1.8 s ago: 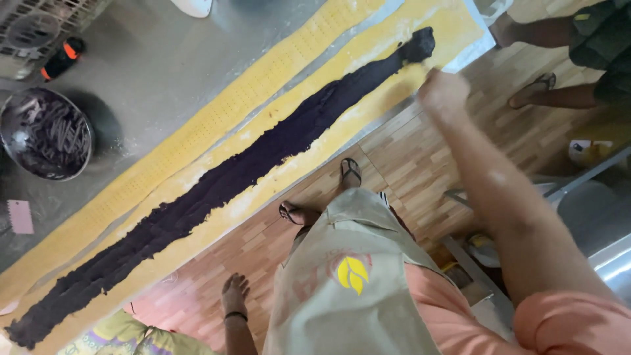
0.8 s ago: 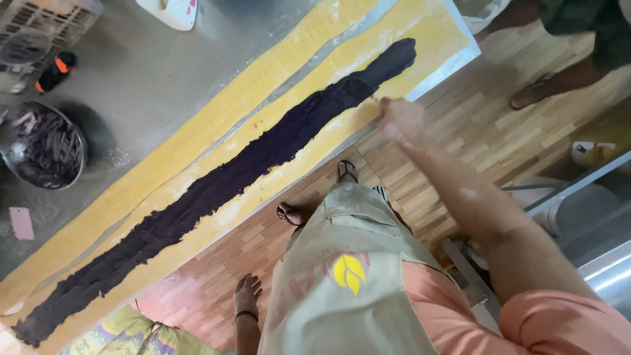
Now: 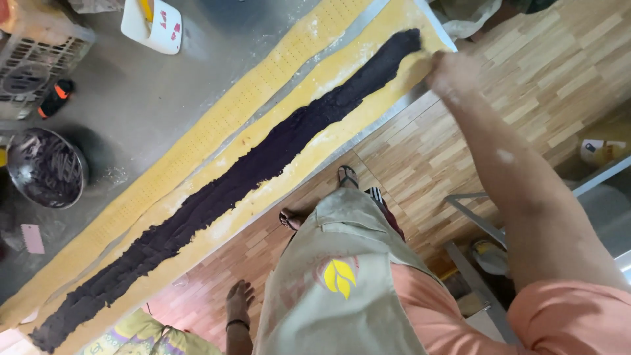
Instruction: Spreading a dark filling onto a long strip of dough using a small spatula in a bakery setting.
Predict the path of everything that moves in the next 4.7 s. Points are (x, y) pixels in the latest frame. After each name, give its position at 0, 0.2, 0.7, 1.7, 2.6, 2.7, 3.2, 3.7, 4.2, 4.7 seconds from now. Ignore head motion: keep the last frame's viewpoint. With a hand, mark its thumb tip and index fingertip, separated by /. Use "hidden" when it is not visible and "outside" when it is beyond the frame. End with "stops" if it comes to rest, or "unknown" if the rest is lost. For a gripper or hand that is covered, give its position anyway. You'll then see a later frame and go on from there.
small spatula: (422, 51) (432, 41) (438, 49) (425, 54) (385, 85) (349, 115) (349, 90) (423, 31) (384, 80) (368, 82)
left hand: (241, 282)/(243, 282) (237, 280)/(239, 279) (247, 286)/(250, 286) (246, 275)/(247, 273) (238, 272)/(241, 270) (236, 270)/(240, 269) (228, 271)/(232, 269) (271, 272)/(273, 269) (282, 262)/(282, 260) (277, 264)/(278, 261)
right hand: (438, 74)/(434, 70) (444, 72)/(440, 73) (455, 75)/(449, 70) (431, 73)/(429, 74) (395, 110)/(384, 109) (374, 137)/(362, 134) (369, 112)/(366, 111) (450, 55)/(447, 60) (417, 80)/(403, 89) (387, 90)/(389, 101)

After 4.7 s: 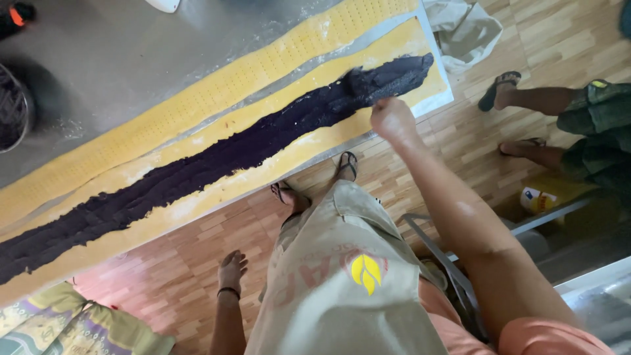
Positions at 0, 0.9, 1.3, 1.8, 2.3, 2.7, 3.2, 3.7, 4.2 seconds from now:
small spatula: (366, 95) (434, 52) (445, 45) (432, 72) (459, 24) (467, 31) (435, 66) (405, 69) (388, 85)
left hand: (238, 253)/(239, 250) (244, 249)/(245, 249) (251, 244)/(250, 243) (255, 252)/(255, 252) (256, 253)/(256, 253) (257, 252)/(257, 252) (254, 242)/(251, 242) (234, 246)/(233, 245) (226, 254)/(225, 254)
right hand: (382, 107)/(381, 117) (456, 70)/(450, 74) (469, 60)/(467, 66) (455, 89)/(451, 90) (471, 43)/(474, 50) (481, 53)/(486, 57) (443, 89)/(438, 86) (420, 88)/(410, 88) (397, 98)/(396, 100)

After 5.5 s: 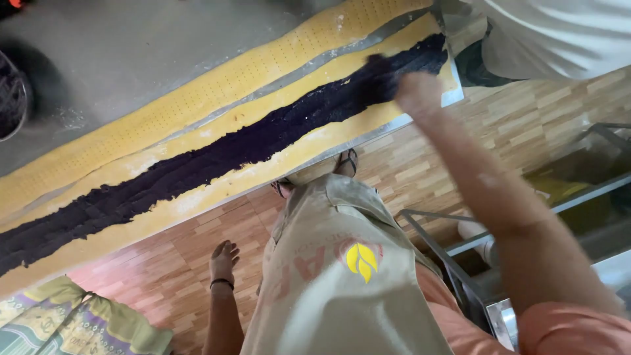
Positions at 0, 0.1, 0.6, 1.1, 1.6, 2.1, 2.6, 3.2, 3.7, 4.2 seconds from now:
small spatula: (388, 73) (423, 62) (405, 67) (384, 94) (361, 94) (429, 87) (310, 136) (312, 130) (266, 152) (383, 86)
left hand: (229, 242)/(229, 241) (229, 244)/(231, 242) (235, 240)/(234, 239) (246, 244)/(242, 243) (241, 239)/(238, 238) (224, 251)/(223, 251) (210, 242)/(210, 241) (197, 258)/(198, 258) (200, 250)/(200, 249) (211, 253)/(214, 252)
right hand: (409, 88)/(405, 94) (438, 83)/(436, 89) (421, 82)/(420, 90) (394, 110)/(392, 111) (371, 110)/(366, 112) (430, 107)/(433, 109) (333, 152)/(330, 153) (329, 148)/(335, 151) (286, 164)/(285, 161) (391, 110)/(390, 109)

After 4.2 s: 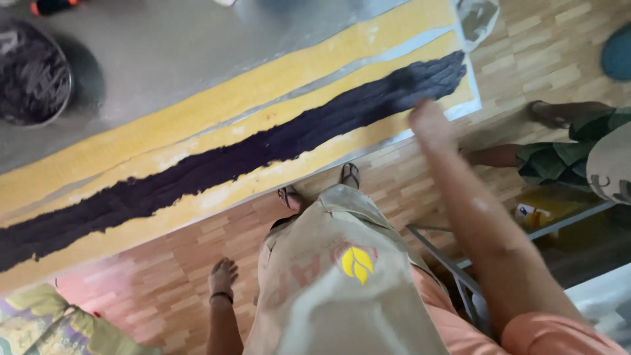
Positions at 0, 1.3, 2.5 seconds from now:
small spatula: (409, 94) (478, 74) (465, 88)
left hand: (226, 256)/(228, 255) (263, 247)/(261, 248) (268, 248)/(266, 249)
right hand: (417, 116)/(414, 116) (487, 94)/(483, 96) (487, 111)/(483, 112)

